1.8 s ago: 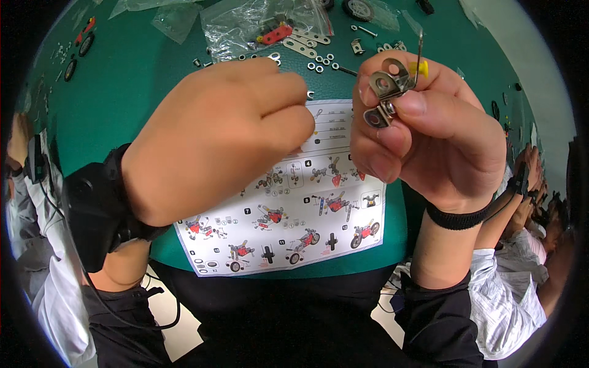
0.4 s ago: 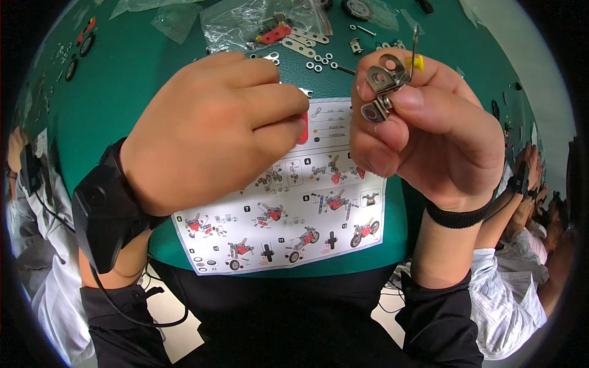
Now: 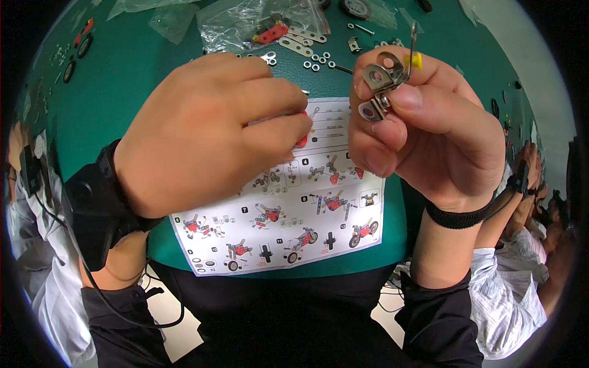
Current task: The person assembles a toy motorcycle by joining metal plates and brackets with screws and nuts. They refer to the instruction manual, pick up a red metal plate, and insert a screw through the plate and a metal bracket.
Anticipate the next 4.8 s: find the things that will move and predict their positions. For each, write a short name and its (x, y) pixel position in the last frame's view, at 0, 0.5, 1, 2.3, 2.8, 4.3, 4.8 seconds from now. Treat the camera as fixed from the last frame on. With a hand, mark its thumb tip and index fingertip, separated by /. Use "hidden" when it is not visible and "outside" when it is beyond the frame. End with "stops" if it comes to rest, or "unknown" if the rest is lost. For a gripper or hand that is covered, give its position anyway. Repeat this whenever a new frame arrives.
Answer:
red triangular plate with screw: (300, 138) (298, 129) (297, 121) hidden (296, 133) hidden (318, 145)
left hand: (270, 151)/(295, 127) (268, 141)/(291, 129) (273, 152)/(299, 142) (269, 151)/(303, 130) (266, 161)/(286, 135) (273, 140)/(280, 128) (320, 134)/(301, 134)
right hand: (404, 78)/(374, 103) (408, 78)/(377, 102) (404, 74)/(379, 103) (404, 76)/(373, 100) (407, 77)/(363, 92) (404, 77)/(358, 88) (403, 83)/(374, 106)

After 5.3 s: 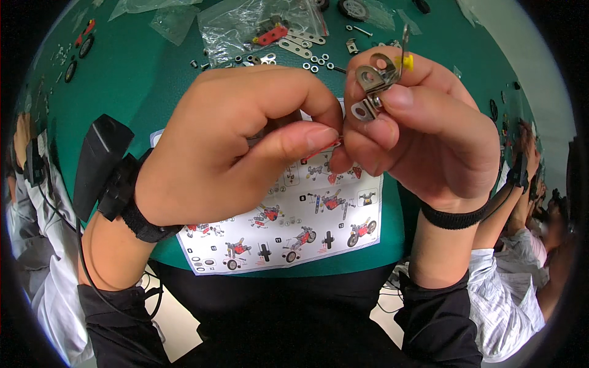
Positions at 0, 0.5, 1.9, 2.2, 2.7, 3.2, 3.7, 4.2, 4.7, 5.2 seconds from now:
metal bracket assembly with yellow cap: (378, 83) (401, 58) (416, 57) (413, 54) (407, 55) (398, 60) (349, 112) (335, 144) (334, 151) (334, 156)
red triangular plate with screw: (329, 145) (339, 127) (328, 133) (327, 138) (323, 143) (313, 132) (311, 151) (310, 164) stops
left hand: (326, 144)/(315, 132) (315, 138)/(330, 123) (301, 120)/(323, 103) (310, 137)/(327, 112) (314, 125)/(308, 123) (300, 114)/(288, 110) (244, 144)/(259, 125) (246, 173)/(260, 150) (234, 170)/(242, 138) (270, 182)/(271, 140)
right hand: (400, 82)/(358, 93) (415, 70)/(370, 62) (436, 76)/(397, 62) (439, 56)/(397, 57) (429, 69)/(387, 68) (415, 65)/(365, 61) (365, 118)/(330, 103) (359, 148)/(327, 139) (361, 151)/(330, 146) (367, 149)/(338, 134)

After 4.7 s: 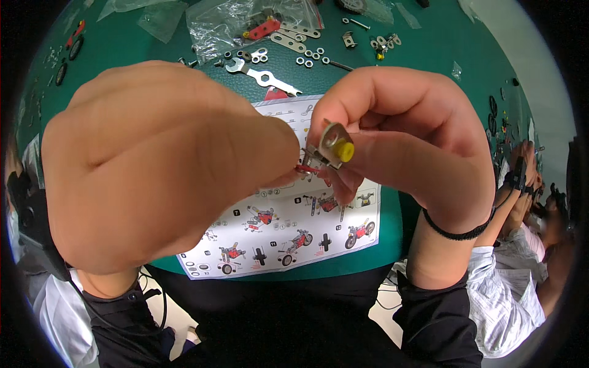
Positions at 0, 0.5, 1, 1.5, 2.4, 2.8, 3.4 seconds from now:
metal bracket assembly with yellow cap: (331, 150) (332, 155) (342, 168) (329, 180) (333, 258) (292, 241) (282, 250)
red triangular plate with screw: (306, 169) (307, 164) hidden hidden (303, 196) (273, 185) (261, 196)
left hand: (225, 172)/(231, 137) (263, 184)/(263, 139) (233, 187)/(261, 147) (236, 208)/(226, 157) (260, 267)/(299, 239) (228, 228)/(218, 204) (230, 264)/(250, 244)
right hand: (360, 149)/(327, 144) (367, 147)/(335, 131) (376, 166)/(348, 130) (372, 170)/(338, 121) (354, 215)/(337, 203) (324, 210)/(300, 195) (298, 219)/(273, 203)

